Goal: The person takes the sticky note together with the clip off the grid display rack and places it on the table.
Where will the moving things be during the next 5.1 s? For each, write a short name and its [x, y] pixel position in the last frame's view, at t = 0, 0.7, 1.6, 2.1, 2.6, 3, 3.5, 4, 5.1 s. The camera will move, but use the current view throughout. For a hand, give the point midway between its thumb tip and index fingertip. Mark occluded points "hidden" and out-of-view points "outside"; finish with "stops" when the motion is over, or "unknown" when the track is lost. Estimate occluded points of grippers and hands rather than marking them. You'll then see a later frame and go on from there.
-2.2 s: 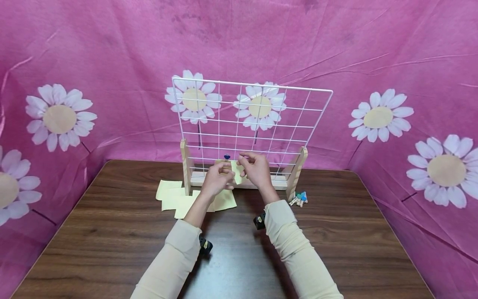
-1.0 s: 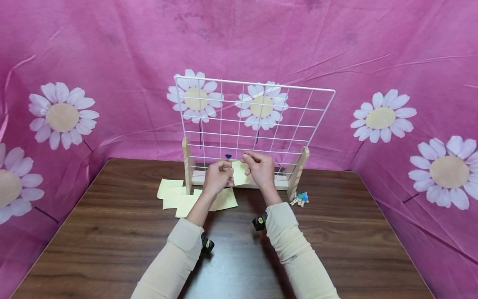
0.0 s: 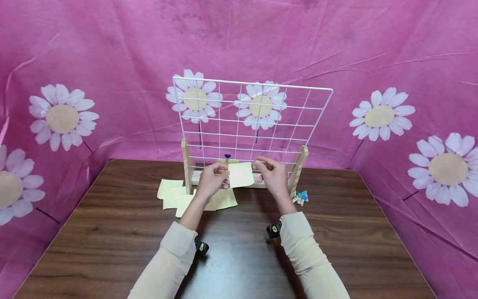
yellow sticky note: [240, 175] [237, 178] [236, 186] [235, 191] [235, 196] [235, 198] [235, 201] stops
small wooden clip with blue decoration: [254, 166] [265, 174] [279, 185] [287, 194] [291, 198] [290, 200] [288, 202] [288, 202] hidden
left hand: [234, 171] [230, 175] [230, 183] [229, 188] [229, 192] [229, 195] [227, 197] [227, 197] [226, 193]
right hand: [261, 160] [273, 168] [287, 180] [297, 189] [301, 195] [301, 199] [298, 202] [298, 202] [291, 193]

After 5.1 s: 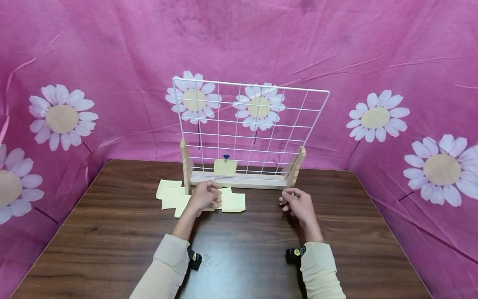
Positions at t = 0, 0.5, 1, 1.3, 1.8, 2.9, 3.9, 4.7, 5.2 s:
left hand: [224, 193] [223, 186] [218, 177] [215, 174] [213, 171] [216, 166] stops
right hand: [289, 193] [280, 188] [267, 178] [259, 174] [249, 167] [236, 158] [228, 154] stops

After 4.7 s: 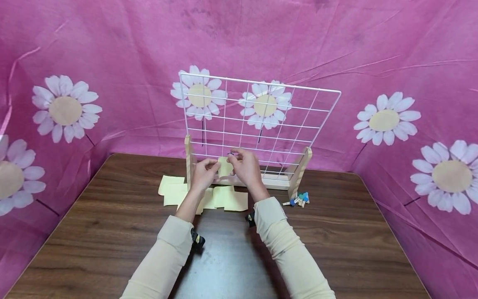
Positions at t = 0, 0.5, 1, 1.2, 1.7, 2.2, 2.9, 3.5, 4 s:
yellow sticky note: [226, 167] [226, 167] [226, 168] [226, 168] [228, 169] [230, 171] [232, 174] [233, 177] [233, 179]
small wooden clip with navy heart: [230, 155] [230, 157] [230, 158] [230, 158] [231, 158] [237, 158] [247, 160] [255, 166] [264, 172]
left hand: [224, 163] [224, 164] [223, 162] [223, 163] [224, 164] [225, 165] [226, 168] [227, 171] [227, 173]
right hand: [233, 152] [232, 153] [233, 153] [233, 153] [235, 152] [241, 152] [250, 157] [261, 162] [270, 168]

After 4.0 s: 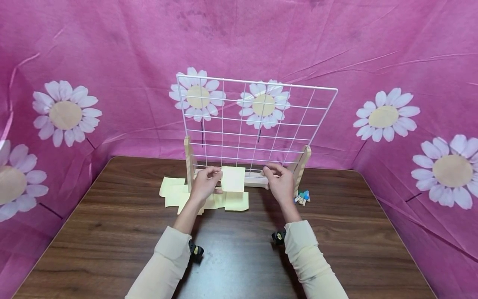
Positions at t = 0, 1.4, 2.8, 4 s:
yellow sticky note: [233, 179] [236, 190] [235, 195] [230, 200]
small wooden clip with navy heart: [264, 172] [276, 187] [280, 193] [277, 197]
left hand: [227, 174] [230, 185] [229, 190] [225, 197]
right hand: [270, 167] [283, 183] [289, 191] [286, 196]

